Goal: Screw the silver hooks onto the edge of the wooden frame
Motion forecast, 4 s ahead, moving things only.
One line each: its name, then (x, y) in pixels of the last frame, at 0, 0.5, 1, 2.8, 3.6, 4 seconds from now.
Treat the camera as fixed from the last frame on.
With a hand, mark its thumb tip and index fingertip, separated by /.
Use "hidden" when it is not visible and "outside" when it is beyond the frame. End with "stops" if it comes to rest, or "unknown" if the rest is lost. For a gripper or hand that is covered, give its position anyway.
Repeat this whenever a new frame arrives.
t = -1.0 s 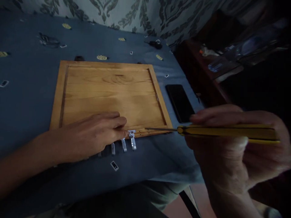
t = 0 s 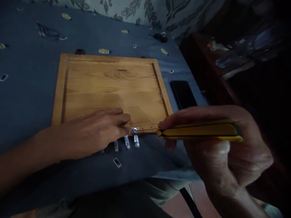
yellow and black screwdriver: (191, 131) (184, 131) (195, 127) (184, 134) (180, 131) (181, 129)
right hand: (202, 138)/(174, 115) (167, 133)/(179, 117) (223, 127)/(186, 104) unknown

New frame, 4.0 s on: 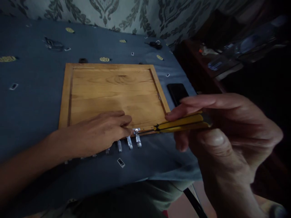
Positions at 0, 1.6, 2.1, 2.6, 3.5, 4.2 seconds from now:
yellow and black screwdriver: (175, 124) (181, 124) (174, 125) (174, 123) (178, 130) (176, 131)
right hand: (187, 127)/(189, 96) (176, 124)/(193, 113) (169, 130)/(198, 109) (170, 124)/(187, 108) (168, 134)/(193, 119) (177, 137)/(192, 107)

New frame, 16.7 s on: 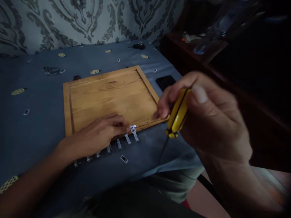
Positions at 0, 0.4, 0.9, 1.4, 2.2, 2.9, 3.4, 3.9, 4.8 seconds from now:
yellow and black screwdriver: (176, 120) (152, 136) (151, 135) (149, 132) (149, 132) stops
left hand: (130, 131)/(130, 138) (127, 131)/(131, 137) (128, 130)/(129, 138) (116, 125)/(129, 131) (123, 128)/(133, 132) (121, 126)/(130, 131) (118, 126)/(129, 133) (121, 128)/(132, 131) (121, 127)/(132, 131)
right hand: (178, 88)/(170, 106) (138, 139)/(131, 127) (136, 142)/(128, 128) (136, 142)/(127, 129) (137, 141)/(130, 132) stops

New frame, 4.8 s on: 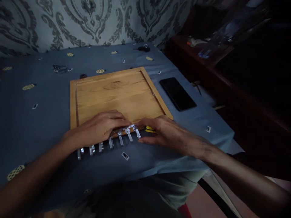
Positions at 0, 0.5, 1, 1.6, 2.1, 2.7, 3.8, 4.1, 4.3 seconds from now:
yellow and black screwdriver: (150, 129) (150, 129) (150, 130) (183, 103) (165, 97) (155, 95) (162, 100) (173, 102) (166, 107)
left hand: (124, 125)/(135, 129) (125, 124)/(134, 130) (127, 129)/(135, 131) (127, 128)/(134, 132) (127, 129)/(131, 132) (121, 126)/(128, 132) (122, 125)/(131, 132) (124, 125)/(131, 133) (126, 128)/(131, 134)

